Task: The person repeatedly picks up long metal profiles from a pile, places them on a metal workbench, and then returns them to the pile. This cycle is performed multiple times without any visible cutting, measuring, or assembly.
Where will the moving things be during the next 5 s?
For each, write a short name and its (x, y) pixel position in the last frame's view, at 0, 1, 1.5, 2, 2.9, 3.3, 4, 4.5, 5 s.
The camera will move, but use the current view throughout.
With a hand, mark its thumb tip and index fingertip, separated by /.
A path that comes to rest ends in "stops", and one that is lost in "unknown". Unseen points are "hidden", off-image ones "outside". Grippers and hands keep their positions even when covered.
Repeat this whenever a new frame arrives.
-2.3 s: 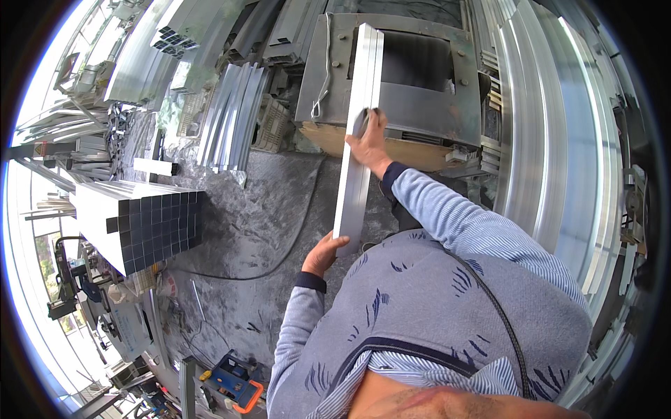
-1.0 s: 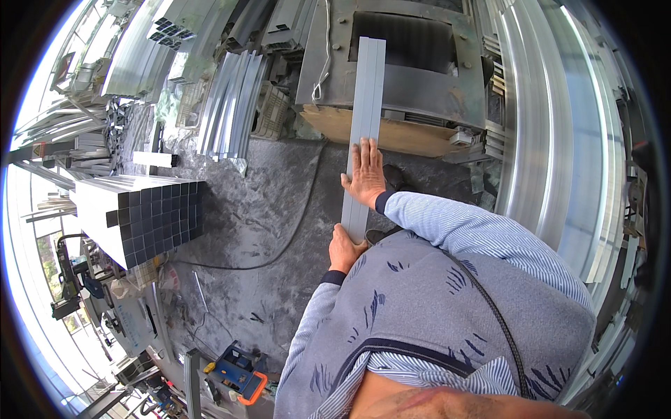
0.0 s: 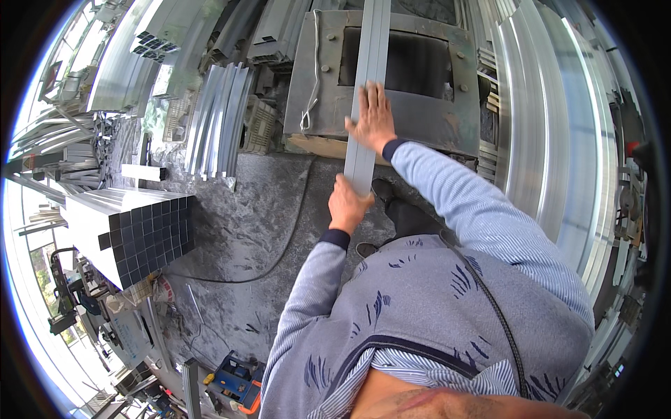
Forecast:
pair of long aluminium profiles: (370, 89) (351, 197) (350, 207) (350, 206) (352, 200) (355, 139) (360, 101) (359, 156) (357, 140)
left hand: (370, 195)/(346, 182) (349, 286)/(326, 275) (326, 280)/(328, 267) (334, 282)/(339, 275) (357, 287)/(354, 278) (358, 235)/(354, 226) (362, 195)/(358, 187) (356, 258)/(353, 249) (357, 241)/(353, 233)
right hand: (349, 120)/(362, 89) (347, 220)/(347, 214) (341, 228)/(344, 222) (344, 231)/(352, 222) (340, 228)/(349, 192) (338, 160)/(349, 126) (342, 118)/(353, 85) (338, 194)/(350, 161) (338, 173)/(350, 141)

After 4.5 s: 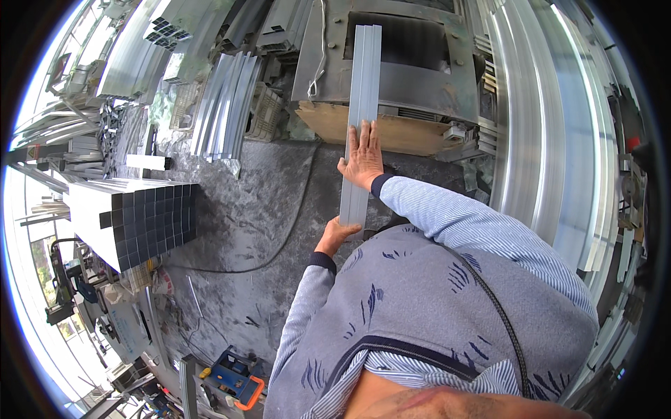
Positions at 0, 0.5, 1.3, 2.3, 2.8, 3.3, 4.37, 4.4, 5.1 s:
pair of long aluminium profiles: (363, 124) (361, 108) (372, 91) (364, 85) (371, 49) (363, 116) (371, 43) (370, 47) (361, 119)
left hand: (361, 226)/(357, 219) (361, 209)/(357, 203) (369, 186)/(364, 181) (361, 167)/(375, 166) (375, 142)/(347, 132) (365, 220)/(340, 212) (375, 115)/(349, 104) (374, 122)/(348, 111) (362, 221)/(336, 211)
right hand: (343, 159)/(354, 126) (343, 139)/(354, 107) (353, 114)/(369, 85) (361, 87)/(378, 65) (352, 70)/(363, 44) (343, 153)/(354, 121) (353, 50)/(363, 26) (352, 57)/(362, 32) (341, 150)/(350, 118)

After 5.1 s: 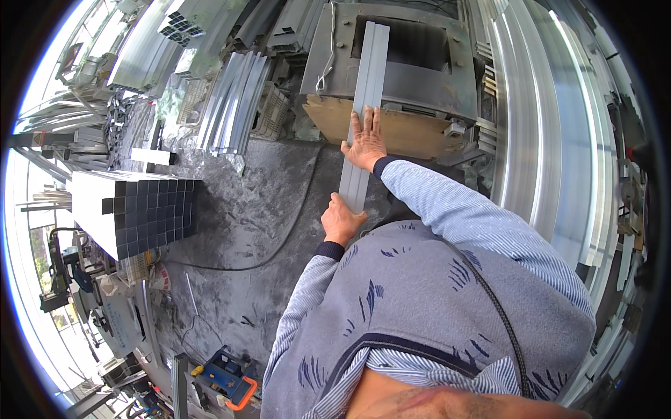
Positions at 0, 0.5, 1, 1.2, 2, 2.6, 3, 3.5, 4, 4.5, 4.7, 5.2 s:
pair of long aluminium profiles: (366, 113) (359, 162) (335, 220) (316, 260) (306, 338) (324, 380) (343, 405) outside outside (351, 411) stops
left hand: (364, 213)/(339, 202) (358, 244)/(334, 233) (343, 291)/(322, 281) (357, 308)/(334, 307) (370, 347)/(347, 359) (377, 365)/(376, 370) (368, 383)/(381, 381) (348, 398)/(361, 398) (351, 403)/(364, 404) (361, 391)/(372, 394) (362, 389)/(372, 393) (363, 387)/(361, 388)
right hand: (345, 143)/(356, 112) (345, 175)/(359, 140) (345, 177)/(345, 175) (317, 204)/(318, 202) (287, 295)/(289, 296) (303, 335)/(309, 327) (296, 334)/(297, 331) (309, 303)/(309, 301) (331, 357)/(332, 353) (339, 365)/(341, 361) (340, 368)/(341, 364) (342, 372)/(344, 367)

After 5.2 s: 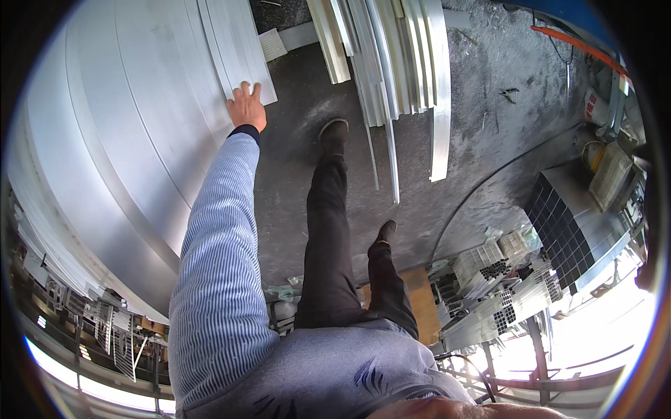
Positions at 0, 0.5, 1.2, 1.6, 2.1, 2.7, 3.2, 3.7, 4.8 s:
pair of long aluminium profiles: (223, 44) (217, 58) (217, 58) hidden hidden hidden hidden hidden hidden
left hand: (253, 103)/(251, 87) (279, 140)/(272, 125) (333, 225)/(323, 213) (427, 276)/(426, 262) (453, 270)/(452, 259) (474, 284)/(475, 275) (475, 288)/(479, 279) (492, 276)/(501, 273) (489, 273)/(494, 271)
right hand: (401, 323)/(400, 321) (391, 322)/(390, 320) (362, 310)/(362, 306) (369, 308)/(369, 302) (370, 307)/(368, 302) (429, 339)/(430, 338) (438, 334)/(440, 334) (436, 336)/(437, 335) (434, 338)/(435, 336)

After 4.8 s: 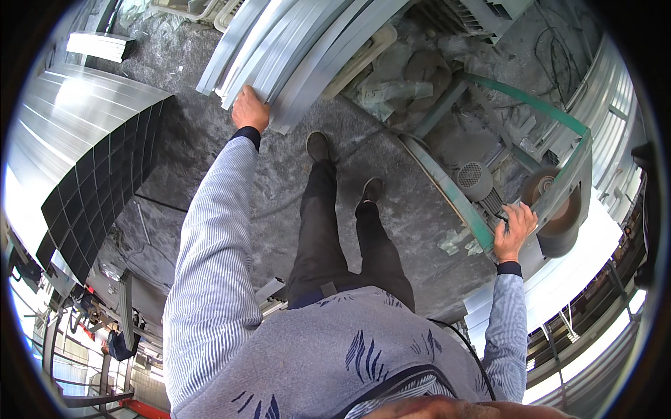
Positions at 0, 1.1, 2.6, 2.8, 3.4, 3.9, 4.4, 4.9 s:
pair of long aluminium profiles: (288, 44) (385, 221) (511, 321) (519, 304) (519, 273) (540, 259) (548, 236) (501, 273)
left hand: (266, 104)/(251, 94) (361, 287)/(352, 268) (441, 337)/(431, 335) (446, 326)/(438, 318) (465, 311)/(458, 295) (485, 300)/(481, 286) (495, 283)/(490, 269) (441, 307)/(437, 293)
right hand: (501, 222)/(506, 207) (472, 220)/(485, 196) (451, 348)/(452, 331) (464, 335)/(465, 317) (488, 294)/(481, 278) (516, 271)/(541, 259) (532, 244)/(555, 232) (474, 286)/(500, 277)

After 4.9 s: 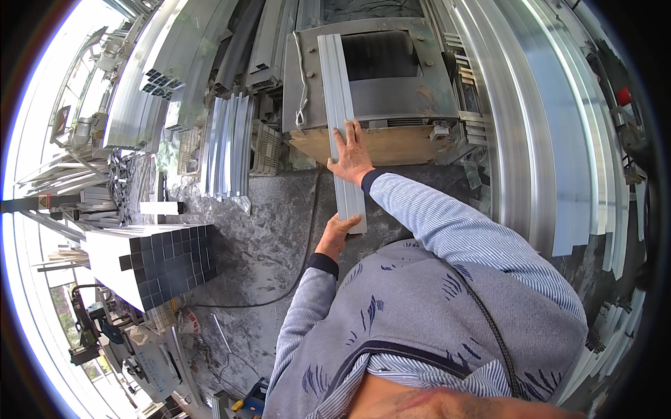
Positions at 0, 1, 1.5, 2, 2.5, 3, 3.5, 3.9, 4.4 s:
pair of long aluminium profiles: (341, 128) (338, 75) (340, 70) (345, 123) (341, 148) (336, 98) (336, 48) (337, 73) (344, 131)
left hand: (359, 214)/(357, 211) (350, 142)/(349, 143) (356, 135)/(355, 136) (361, 202)/(359, 200) (355, 235)/(352, 229) (341, 170)/(358, 168) (354, 108)/(327, 104) (361, 151)/(334, 142) (364, 223)/(340, 212)
right hand: (331, 159)/(337, 130) (328, 91)/(334, 68) (333, 85)/(336, 63) (338, 142)/(341, 116) (332, 176)/(338, 143) (338, 109)/(346, 86) (328, 67)/(331, 45) (334, 98)/(331, 74) (337, 168)/(334, 140)

